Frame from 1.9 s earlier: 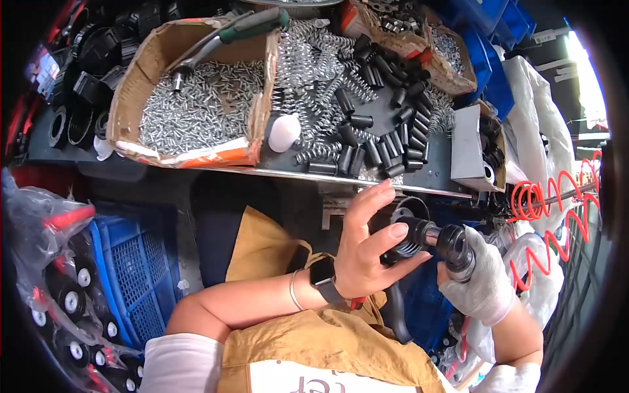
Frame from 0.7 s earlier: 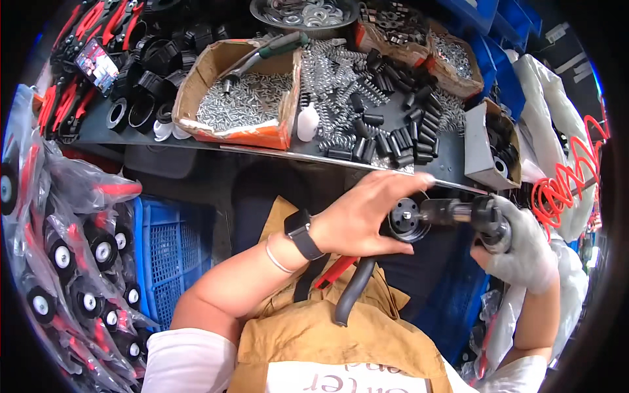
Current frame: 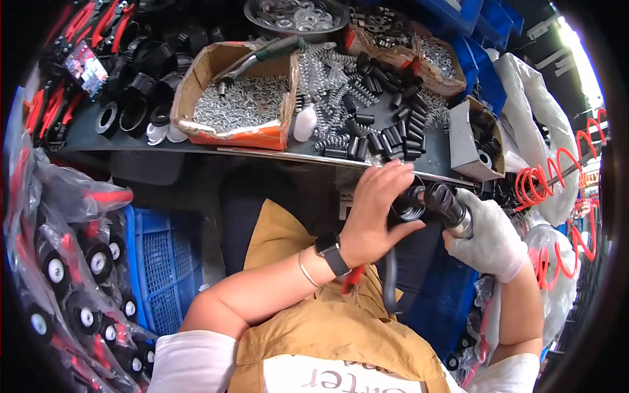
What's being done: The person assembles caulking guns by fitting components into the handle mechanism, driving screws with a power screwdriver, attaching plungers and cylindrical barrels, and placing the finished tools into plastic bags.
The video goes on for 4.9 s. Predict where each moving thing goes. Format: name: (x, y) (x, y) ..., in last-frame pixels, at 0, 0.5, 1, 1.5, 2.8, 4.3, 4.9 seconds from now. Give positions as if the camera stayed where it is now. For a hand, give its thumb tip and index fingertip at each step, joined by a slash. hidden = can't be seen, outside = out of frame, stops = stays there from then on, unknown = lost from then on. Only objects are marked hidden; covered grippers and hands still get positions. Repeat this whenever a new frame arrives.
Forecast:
caulking gun frame with red trigger and plunger rod: (395, 226) (390, 230) (388, 244) (391, 245) (395, 223) (398, 217) (420, 220)
pneumatic ratchet wrench with blue grip: (452, 211) (464, 205) (392, 31) (391, 19) stops
left hand: (416, 224)/(416, 178) (410, 233)/(402, 166) (423, 215)/(431, 175) (428, 216)/(435, 182) (410, 210)/(419, 187) (272, 8)/(277, 5) (286, 9)/(287, 7)
right hand: (452, 233)/(454, 202) (479, 220)/(474, 196) (372, 39)/(354, 12) (422, 198)/(432, 181) (437, 81)/(445, 74) (400, 208)/(429, 188) (466, 210)/(446, 193)

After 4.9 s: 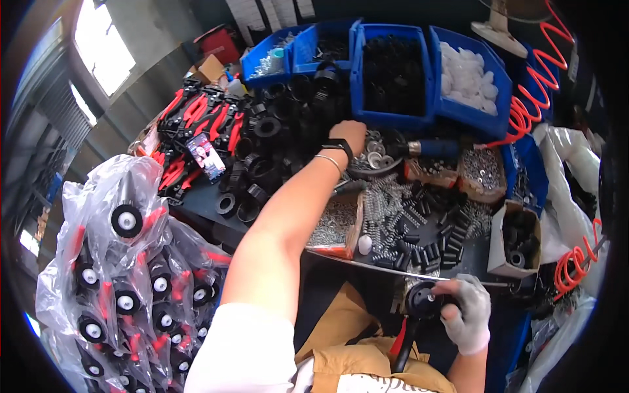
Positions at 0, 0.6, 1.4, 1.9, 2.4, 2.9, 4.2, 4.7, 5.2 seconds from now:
caulking gun frame with red trigger and plunger rod: (417, 314) (419, 312) (417, 312) (416, 316) (413, 335) (413, 323) (412, 324) (412, 320) (406, 334)
large shiny plunger washer: hidden hidden (425, 295) (429, 297) (444, 295) (430, 298) (429, 299) (426, 296) (425, 311)
small metal nut: hidden hidden hidden hidden hidden (452, 295) (430, 300) hidden hidden
left hand: (356, 139)/(358, 135) (346, 132)/(348, 130) (404, 306)/(423, 300) (433, 307)/(446, 284) (446, 312)/(456, 278) (436, 315)/(447, 267) (427, 308)/(421, 255) (423, 304)/(419, 254) (430, 328)/(440, 279)
right hand: (445, 309)/(447, 296) (439, 294)/(445, 291) (460, 215)/(469, 219) (480, 174)/(482, 171) (491, 168)/(488, 163) (452, 299)/(462, 294) (421, 331)/(433, 295) (440, 310)/(427, 302) (456, 296)/(460, 276)

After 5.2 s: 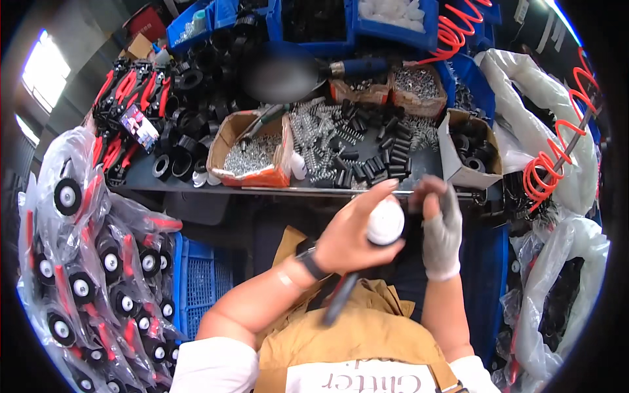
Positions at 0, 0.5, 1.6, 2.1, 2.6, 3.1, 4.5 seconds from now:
caulking gun frame with red trigger and plunger rod: (369, 251) (322, 103) (346, 150) (345, 193) (412, 203) (460, 200) (476, 238)
large shiny plunger washer: (384, 221) (256, 21) (88, 85) (70, 92) (174, 1) (266, 37) (225, 13)
black plastic housing cover: hidden hidden hidden hidden hidden (483, 208) (478, 251)
left hand: (398, 244)/(391, 176) (245, 154)/(279, 124) (382, 201)/(378, 188) (391, 233)/(394, 209) (424, 254)/(413, 255) (450, 253)/(446, 257) (459, 268)/(476, 237)
right hand: (418, 203)/(418, 183) (446, 272)/(446, 266) (506, 83)/(504, 86) (508, 104)/(508, 97) (526, 113)/(524, 112) (473, 215)/(491, 186) (488, 245)/(498, 234)

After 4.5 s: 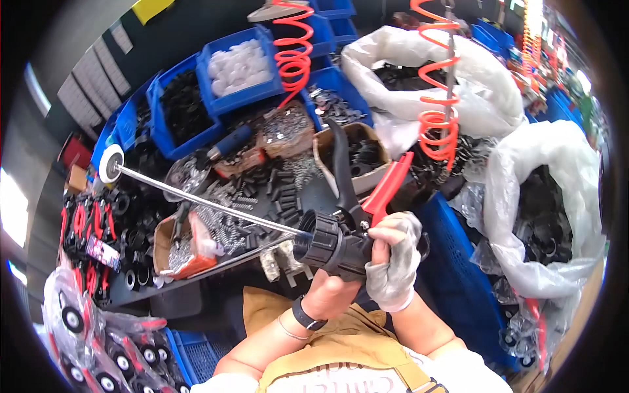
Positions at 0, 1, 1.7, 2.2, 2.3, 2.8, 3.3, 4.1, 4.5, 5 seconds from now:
caulking gun frame with red trigger and plunger rod: (346, 246) (272, 254) (266, 252) stops
large shiny plunger washer: (111, 163) (184, 102) (222, 130) stops
black plastic housing cover: (354, 255) (271, 256) (268, 258) stops
black pneumatic screwdriver: hidden hidden (447, 187) (460, 241) (464, 241) (407, 238) (207, 320) (205, 269) (209, 238) (213, 243)
small silver screws: hidden hidden hidden (173, 238) (168, 238) (166, 231) (250, 296) (194, 272) hidden hidden
left hand: (342, 278)/(363, 239) (284, 264)/(286, 246) (173, 235)/(173, 241) (175, 236)/(177, 237) (164, 233)/(168, 234) (161, 228)/(167, 221) (238, 286)/(248, 297) (227, 278)/(236, 277) (272, 266)/(281, 262) (271, 264)/(283, 267)
right hand: (373, 241)/(371, 229) (372, 249)/(374, 226) (431, 194)/(443, 183) (468, 233)/(466, 225) (469, 244)/(471, 235) (397, 254)/(400, 182) (208, 356)/(199, 297) (213, 293)/(185, 224) (211, 251)/(200, 190) (218, 261)/(201, 197)

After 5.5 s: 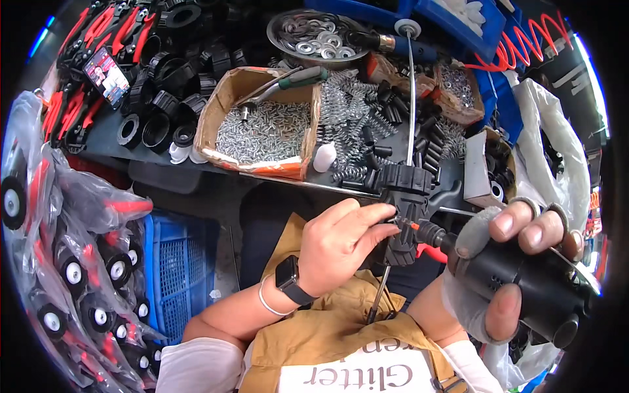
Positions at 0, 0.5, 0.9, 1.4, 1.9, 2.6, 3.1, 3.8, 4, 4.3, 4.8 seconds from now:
black pneumatic screwdriver: (516, 280) (526, 295) (517, 259) (522, 266) (512, 336) (508, 356) (537, 247) (526, 267) (514, 337) (514, 354) (508, 325)
small silver screw: hidden hidden hidden hidden (399, 273) (396, 298) (488, 222) hidden hidden hidden hidden
small silver screw: hidden hidden hidden hidden hidden hidden hidden (375, 260) (403, 285) (413, 301) (438, 306)
left hand: (387, 231)/(387, 206) (392, 251)/(406, 217) (397, 234)/(372, 240) (362, 214)/(367, 209) (378, 272)/(383, 261) (389, 285)/(395, 298) (325, 208)/(342, 198) (371, 238)/(371, 262) (395, 263)/(399, 281) (410, 278)/(409, 298) (358, 203)/(354, 215)
right hand: (496, 315)/(571, 229) (522, 347)/(588, 254) (500, 288)/(565, 205) (518, 293)/(569, 211) (492, 375)/(560, 307) outside/(555, 326) (539, 242)/(569, 188) (540, 286)/(564, 223) (503, 377)/(553, 312) (513, 373)/(549, 329) (486, 362)/(554, 297)

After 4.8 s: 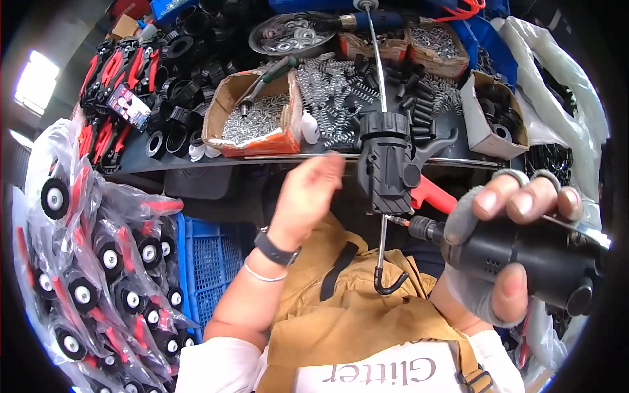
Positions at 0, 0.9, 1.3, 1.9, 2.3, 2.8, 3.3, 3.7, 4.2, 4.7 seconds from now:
caulking gun frame with red trigger and plunger rod: (388, 165) (388, 165) (388, 165) (386, 147) (518, 201) (534, 248) (475, 320) (473, 325) (456, 332) (462, 323)
large shiny plunger washer: (366, 4) (366, 4) (366, 4) hidden hidden hidden (520, 357) outside hidden hidden
black pneumatic screwdriver: (516, 255) (526, 218) (526, 197) (528, 229) (528, 254) (528, 254) hidden hidden hidden hidden
black cylindrical barrel: hidden hidden hidden hidden outside outside outside outside (531, 357) (516, 331)
left hand: (337, 157)/(343, 173) (275, 98)/(264, 108) (321, 163)/(305, 127) (390, 149)/(384, 101) (506, 193)/(538, 176) (533, 247)/(558, 224) (460, 333)/(498, 337) (457, 342)/(487, 351) (439, 374)/(489, 345) (446, 361)/(507, 331)
right hand: (485, 308)/(566, 193) (513, 209)/(532, 190) (511, 196)/(529, 199) outside (306, 353)/(307, 353) outside outside unknown

